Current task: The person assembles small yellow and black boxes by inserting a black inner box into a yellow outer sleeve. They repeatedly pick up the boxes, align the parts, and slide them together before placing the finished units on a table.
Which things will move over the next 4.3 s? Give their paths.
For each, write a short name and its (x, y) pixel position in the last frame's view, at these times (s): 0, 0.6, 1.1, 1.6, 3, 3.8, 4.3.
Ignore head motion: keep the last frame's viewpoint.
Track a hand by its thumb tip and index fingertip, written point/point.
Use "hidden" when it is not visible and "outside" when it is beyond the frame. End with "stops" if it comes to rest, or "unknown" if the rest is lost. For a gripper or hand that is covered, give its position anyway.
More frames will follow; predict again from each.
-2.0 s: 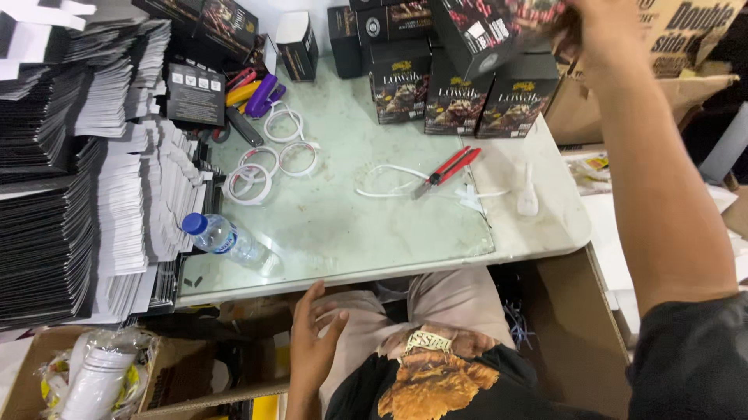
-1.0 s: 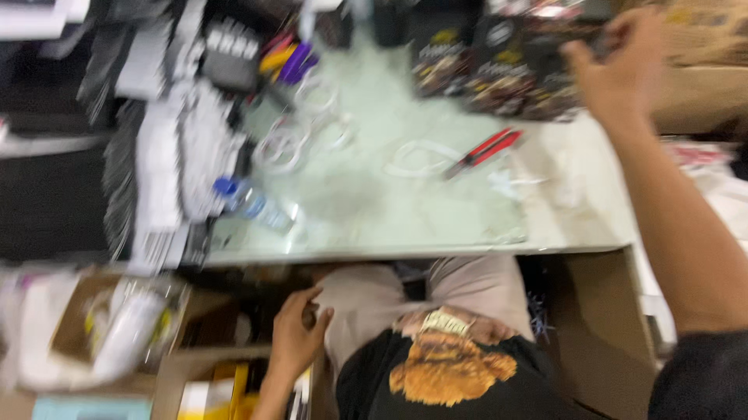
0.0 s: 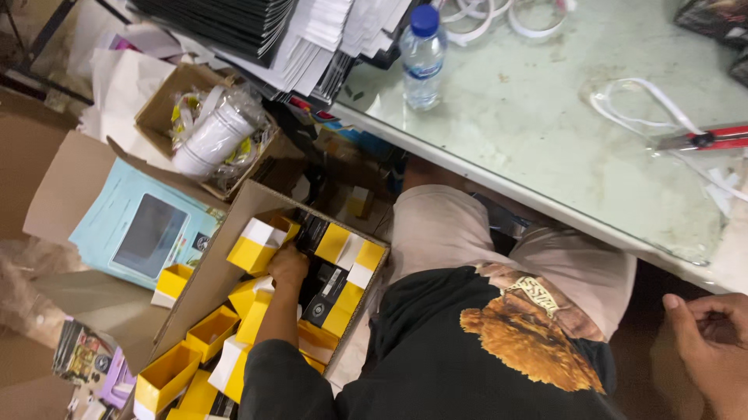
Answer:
yellow sleeve with white flap: (262, 243) (272, 236) (278, 260) (321, 247) hidden hidden hidden
yellow and black box base: hidden hidden hidden hidden (494, 190) (456, 211) (456, 174)
black Luwak box cover: outside outside outside outside outside outside (645, 351)
left hand: (302, 258)/(294, 250) (277, 242)/(270, 229) (279, 266)/(268, 252) (296, 259)/(292, 250) (494, 217)/(464, 180) (451, 233)/(430, 206) (450, 202)/(432, 166)
right hand: (675, 298)/(687, 315) (625, 295)/(632, 310) (613, 298)/(620, 308) (609, 305)/(616, 300) (565, 3)/outside outside (674, 322)/(646, 285)

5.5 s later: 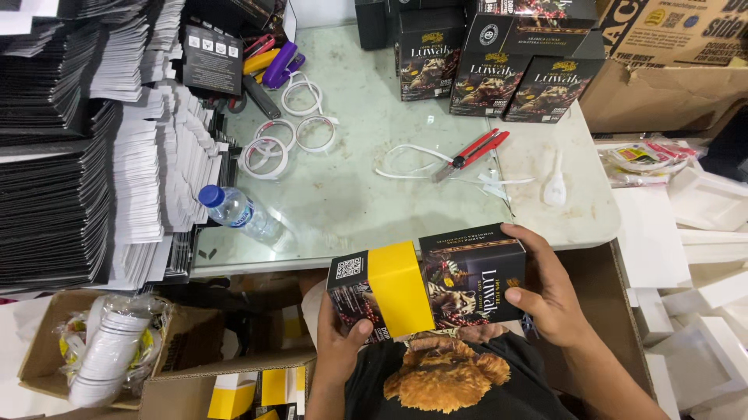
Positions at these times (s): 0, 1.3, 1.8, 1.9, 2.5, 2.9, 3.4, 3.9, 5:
yellow and black box base: (380, 292) (411, 340) (418, 341) (420, 342) (425, 337) (424, 336) (421, 334) (425, 338) (408, 317)
black Luwak box cover: (473, 278) (484, 314) (496, 321) (496, 323) (491, 317) (488, 315) (481, 310) (485, 313) (476, 294)
left hand: (368, 319)/(350, 278) (420, 357)/(420, 314) (434, 362)/(435, 319) (436, 361)/(438, 322) (437, 340)/(434, 312) (438, 337)/(433, 309) (430, 332)/(424, 306) (438, 341)/(435, 315) (403, 308)/(377, 271)
right hand: (508, 287)/(505, 229) (500, 331)/(500, 287) (495, 342)/(485, 299) (497, 342)/(485, 300) (492, 327)/(477, 294) (490, 319)/(476, 293) (482, 311)/(469, 284) (487, 315)/(469, 288) (469, 274)/(466, 256)

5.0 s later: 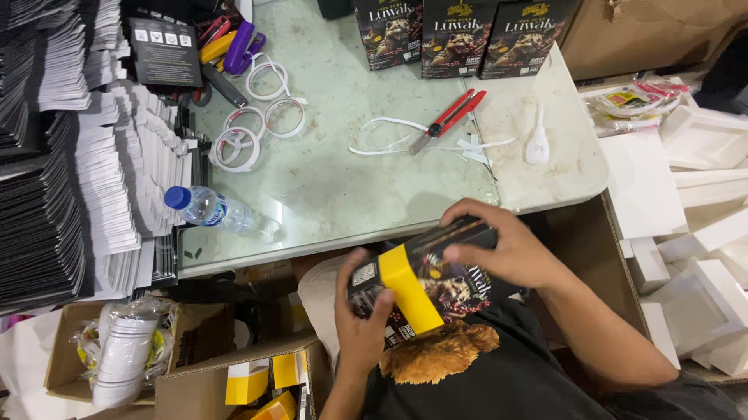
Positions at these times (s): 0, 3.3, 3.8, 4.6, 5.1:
black Luwak box cover: (334, 8) hidden (295, 54) (346, 306) (432, 281)
left hand: (384, 290)/(358, 255) (356, 226)/(342, 200) (352, 223)/(334, 195) (362, 346)/(342, 281) (319, 412)/outside

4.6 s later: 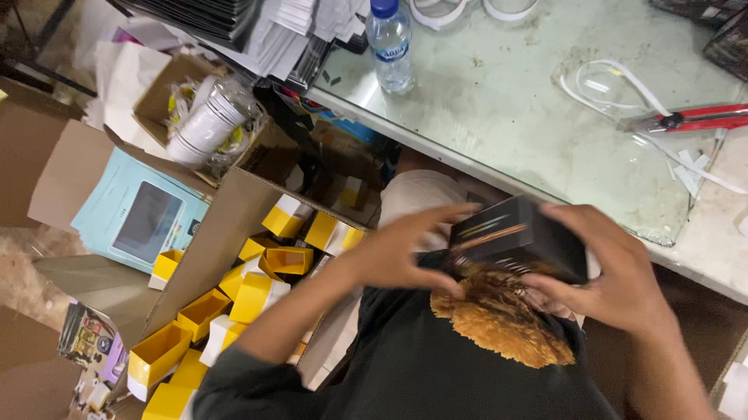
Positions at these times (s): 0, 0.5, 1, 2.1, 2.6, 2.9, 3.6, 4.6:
black Luwak box cover: (517, 243) (567, 274) (549, 269) (561, 249) (551, 261) (583, 272) (578, 286) (564, 311)
yellow and black box base: hidden (325, 273) (319, 270) (442, 209) (440, 220) (455, 236) (446, 257) (467, 282)
left hand: (457, 279)/(466, 207) (328, 284)/(308, 282) (314, 257)/(309, 265) (417, 229)/(421, 198) (419, 241)/(421, 198) (434, 266)/(427, 201) (430, 289)/(417, 226) (448, 308)/(455, 241)
right hand: (530, 278)/(551, 209) (588, 284)/(599, 253) (565, 279)/(578, 249) (579, 279)/(620, 230) (596, 311)/(591, 282) (585, 305)/(664, 258) (586, 310)/(618, 256) (562, 328)/(575, 284)

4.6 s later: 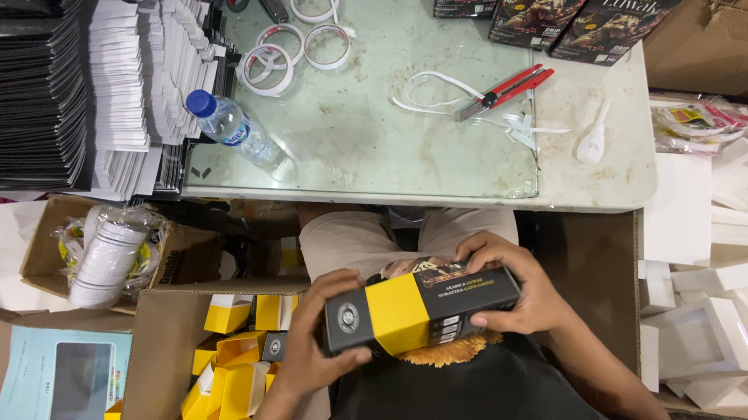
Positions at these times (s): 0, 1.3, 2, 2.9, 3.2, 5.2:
black Luwak box cover: (467, 300) (447, 309) (431, 225) (413, 237) (425, 228) hidden
yellow and black box base: (376, 317) (378, 325) (346, 250) (343, 258) (361, 242) hidden
left hand: (371, 348)/(356, 282) (405, 347)/(389, 316) (331, 236)/(309, 201) (367, 241)/(341, 186) (364, 211)/(378, 189) (364, 170)/(365, 158)
right hand: (471, 317)/(467, 272) (437, 332)/(418, 298) (432, 220)/(431, 157) (468, 292)/(441, 165) (464, 298)/(450, 159) outside

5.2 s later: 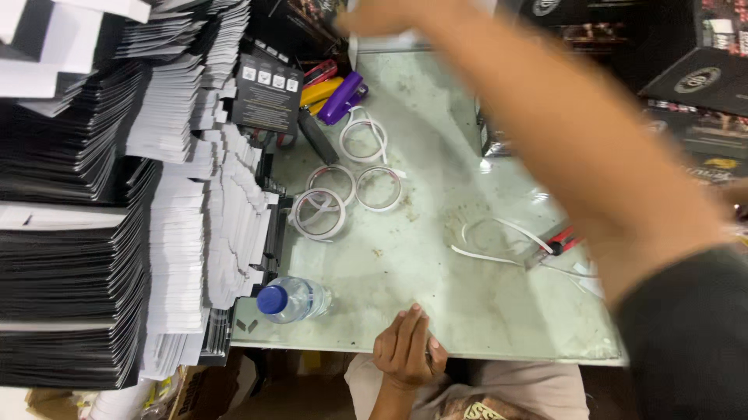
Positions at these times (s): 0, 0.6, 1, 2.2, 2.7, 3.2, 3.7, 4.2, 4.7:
black Luwak box cover: (267, 93) (344, 163) (438, 299) (511, 329) (522, 327) (525, 333) (525, 331) (532, 316) (570, 362)
yellow and black box base: hidden hidden hidden hidden hidden hidden outside outside (440, 402)
left hand: (432, 340)/(427, 316) (442, 342)/(426, 314) (417, 329)/(377, 285) outside outside outside outside outside outside/(381, 384)
right hand: (322, 37)/(344, 24) (363, 172)/(383, 185) (470, 364)/(459, 359) (526, 323)/(520, 276) (539, 320)/(524, 274) (540, 321)/(525, 277) (540, 321)/(526, 275) (554, 308)/(544, 262) (591, 358)/(585, 293)

